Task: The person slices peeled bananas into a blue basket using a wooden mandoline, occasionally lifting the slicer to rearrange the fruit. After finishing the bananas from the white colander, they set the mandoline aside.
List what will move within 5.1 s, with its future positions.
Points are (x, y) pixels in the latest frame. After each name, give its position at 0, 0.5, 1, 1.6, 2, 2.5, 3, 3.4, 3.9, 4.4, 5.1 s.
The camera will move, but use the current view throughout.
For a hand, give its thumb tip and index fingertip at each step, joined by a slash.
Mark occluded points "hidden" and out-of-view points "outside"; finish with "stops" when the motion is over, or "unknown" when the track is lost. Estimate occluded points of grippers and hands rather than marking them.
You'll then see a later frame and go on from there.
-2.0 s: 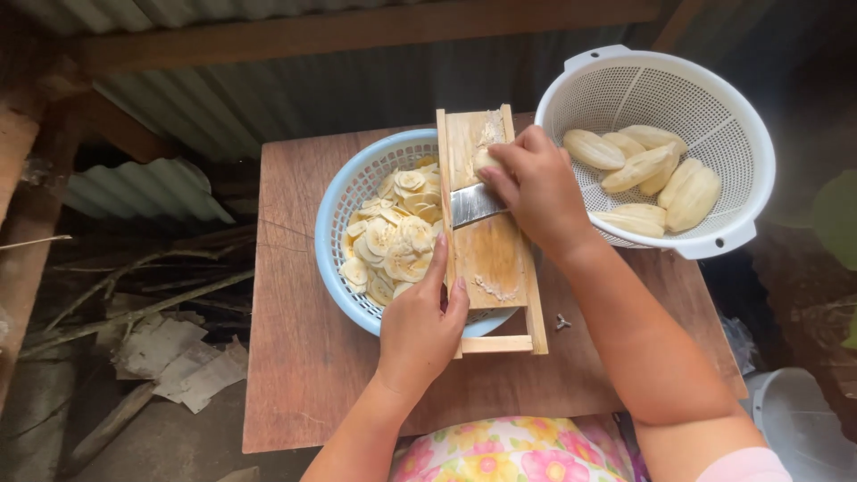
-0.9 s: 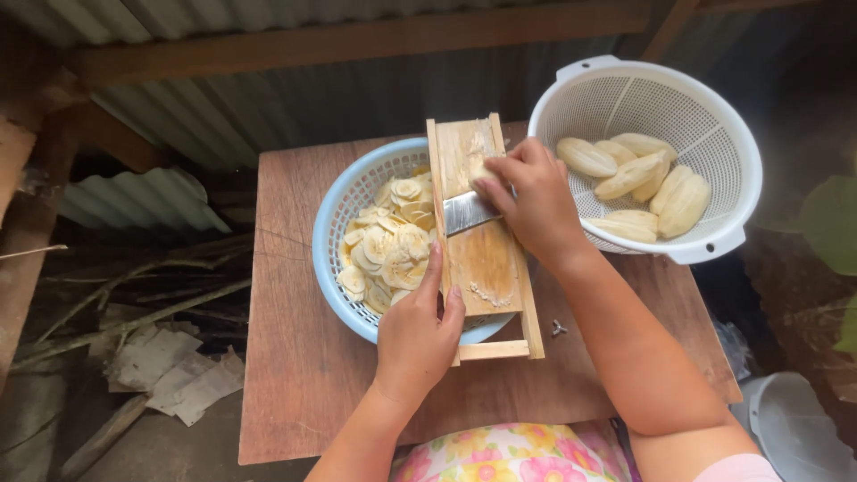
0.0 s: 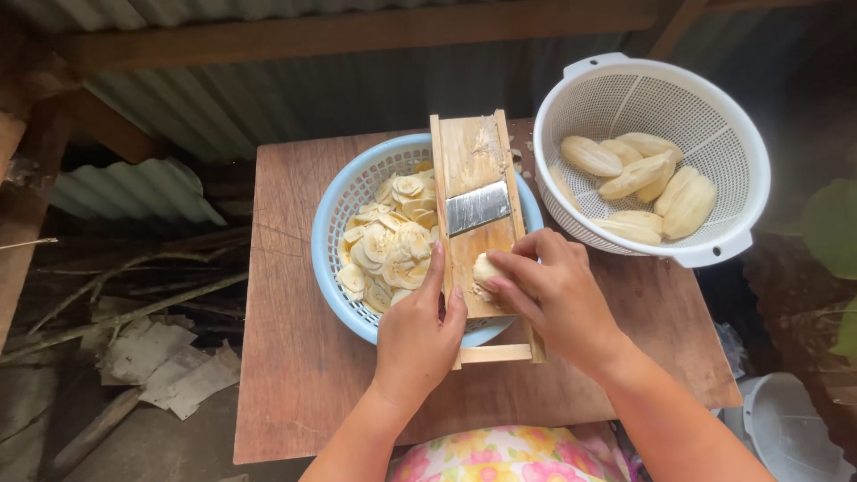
peeled banana piece: (487, 269) (483, 250) (470, 211) (467, 183) (482, 246) (476, 207) (460, 181) (471, 242) (470, 179) (472, 224) (475, 242)
right hand: (494, 276)/(496, 250) (489, 266)/(491, 244) (472, 220)/(476, 198) (466, 195)/(475, 177) (486, 259)/(493, 237) (474, 216)/(483, 200) (455, 185)/(463, 173) (468, 267)/(484, 225) (469, 191)/(470, 173) (477, 242)/(473, 223) (482, 254)/(474, 234)

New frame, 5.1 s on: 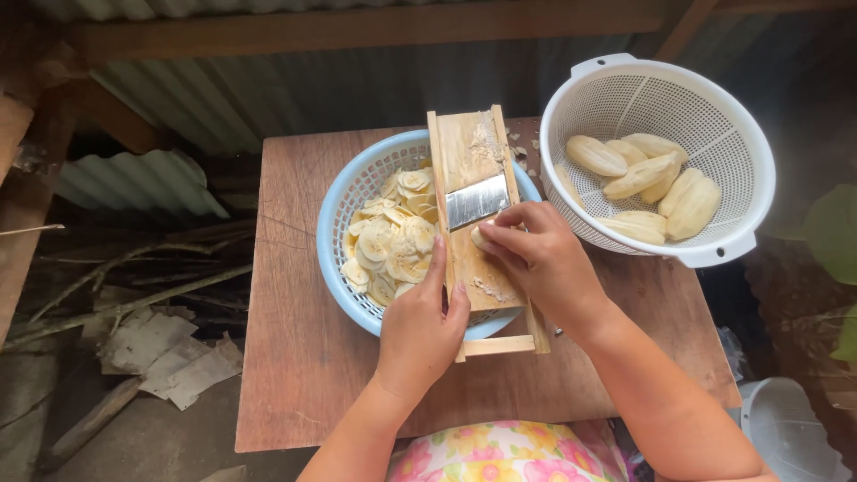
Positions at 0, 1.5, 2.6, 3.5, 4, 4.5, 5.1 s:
peeled banana piece: (481, 237) (468, 176) (480, 177) (475, 187) (467, 238) (469, 182) (478, 214)
right hand: (487, 249)/(480, 229) (474, 187)/(474, 171) (478, 197)/(475, 169) (477, 203)/(471, 175) (471, 256)/(461, 226) (471, 200)/(467, 173) (481, 232)/(475, 203)

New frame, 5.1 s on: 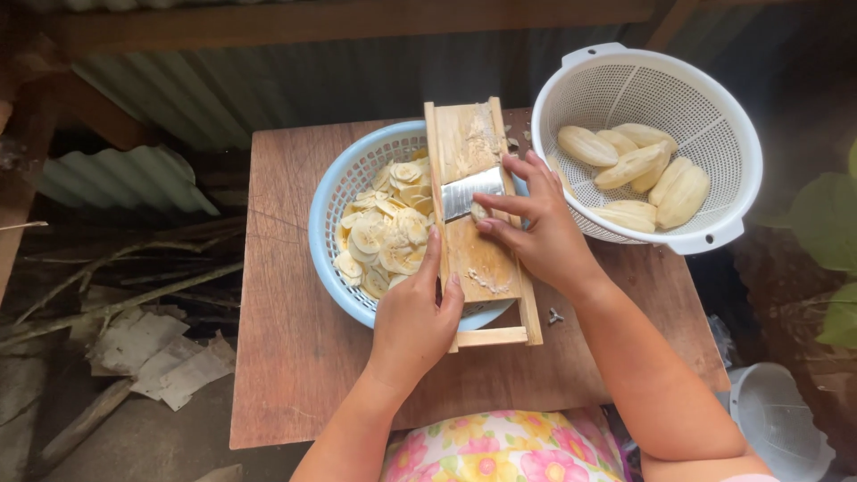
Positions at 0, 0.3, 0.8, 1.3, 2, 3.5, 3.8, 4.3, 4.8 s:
peeled banana piece: (479, 212) (479, 174) (470, 235) (475, 187) (473, 223) (474, 207) (476, 185) (477, 182) (477, 228)
right hand: (482, 229)/(477, 200) (477, 191)/(477, 164) (472, 250)/(463, 220) (473, 199)/(473, 174) (475, 239)/(470, 211) (474, 222)/(473, 195) (475, 196)/(475, 171) (479, 195)/(474, 175) (489, 250)/(470, 226)

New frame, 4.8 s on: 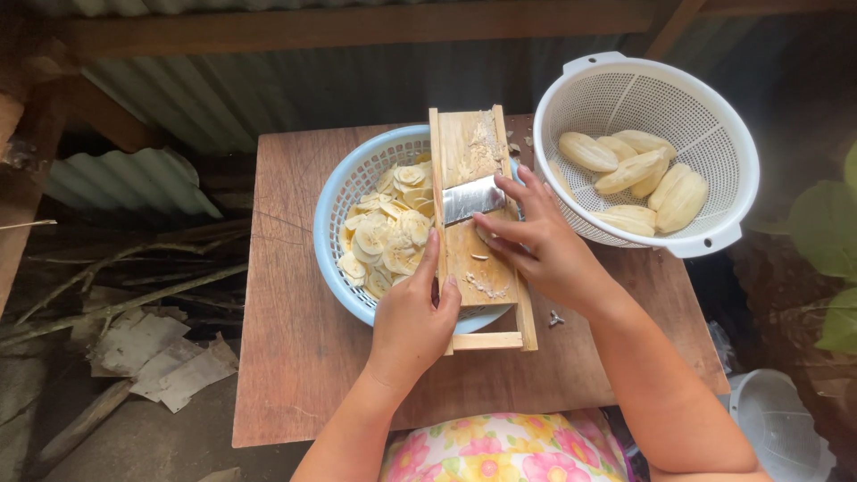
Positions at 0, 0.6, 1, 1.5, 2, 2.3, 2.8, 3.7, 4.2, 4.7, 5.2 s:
peeled banana piece: (481, 228) (481, 200) (478, 184) (479, 217) (475, 193) (480, 189) (469, 224) (479, 205) (483, 216) hidden hidden
right hand: (492, 250)/(473, 225) (485, 211)/(477, 191) (482, 195)/(473, 176) (483, 228)/(473, 208) (478, 203)/(471, 186) (478, 198)/(475, 181) (476, 235)/(466, 215) (477, 213)/(477, 198) (482, 223)/(489, 211) (493, 172)/(508, 148) (511, 94)/(504, 86)

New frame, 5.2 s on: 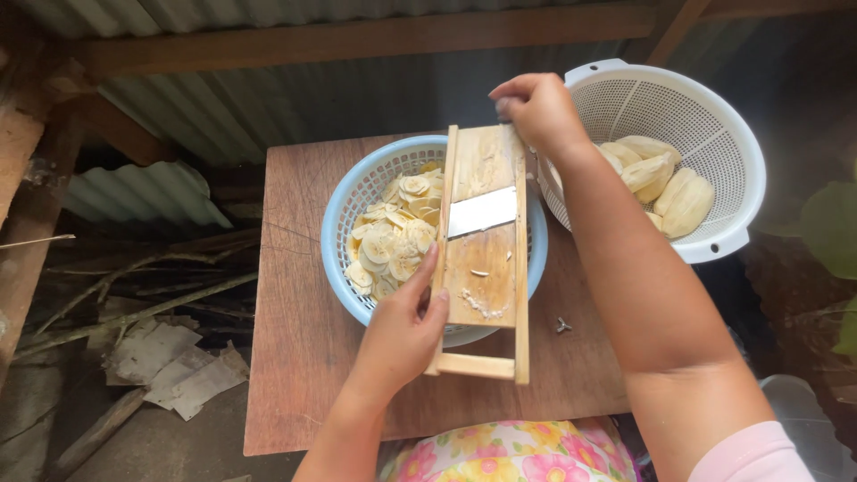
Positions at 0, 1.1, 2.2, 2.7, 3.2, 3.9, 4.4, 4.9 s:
wooden mandoline slicer: (482, 244) (474, 220) stops
whole peeled banana: (603, 159) (582, 157) (459, 194) (459, 204) (472, 214) (460, 183) (440, 166) (460, 177)
left hand: (443, 300)/(432, 250) (442, 273)/(426, 226) (450, 277)/(423, 224) (448, 274)/(425, 220) (454, 278)/(432, 223) stops
right hand: (499, 103)/(493, 95) (585, 162)/(582, 135) (480, 202)/(480, 177) (478, 211)/(478, 187) (489, 227)/(490, 201) (478, 198)/(481, 172) (462, 174)/(467, 152) (471, 184)/(477, 166)

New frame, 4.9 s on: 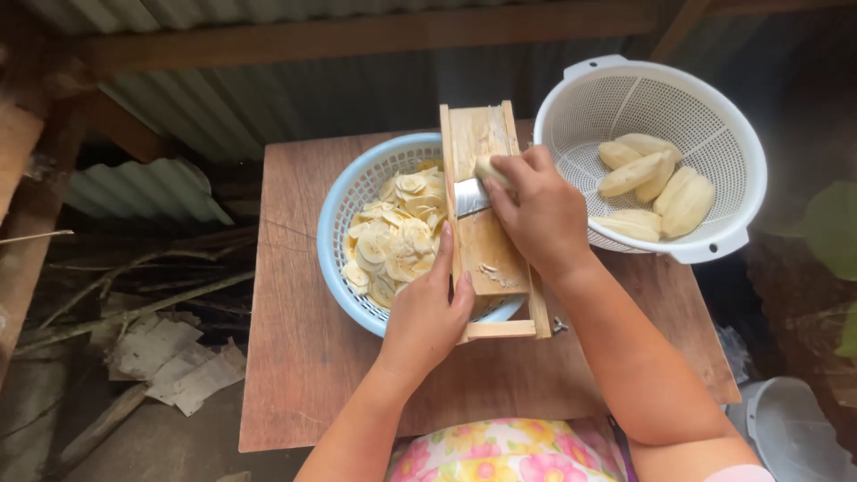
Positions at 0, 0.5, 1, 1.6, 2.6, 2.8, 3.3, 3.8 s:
whole peeled banana: (494, 173) (498, 175) (502, 204) (495, 183) (499, 225) (497, 160) (495, 170) (489, 169)
right hand: (487, 183)/(493, 165) (493, 185)/(499, 166) (499, 217)/(506, 200) (491, 191)/(501, 179) (502, 242)/(511, 223) (488, 166)/(505, 155) (491, 180)/(506, 171) (487, 185)/(498, 173)

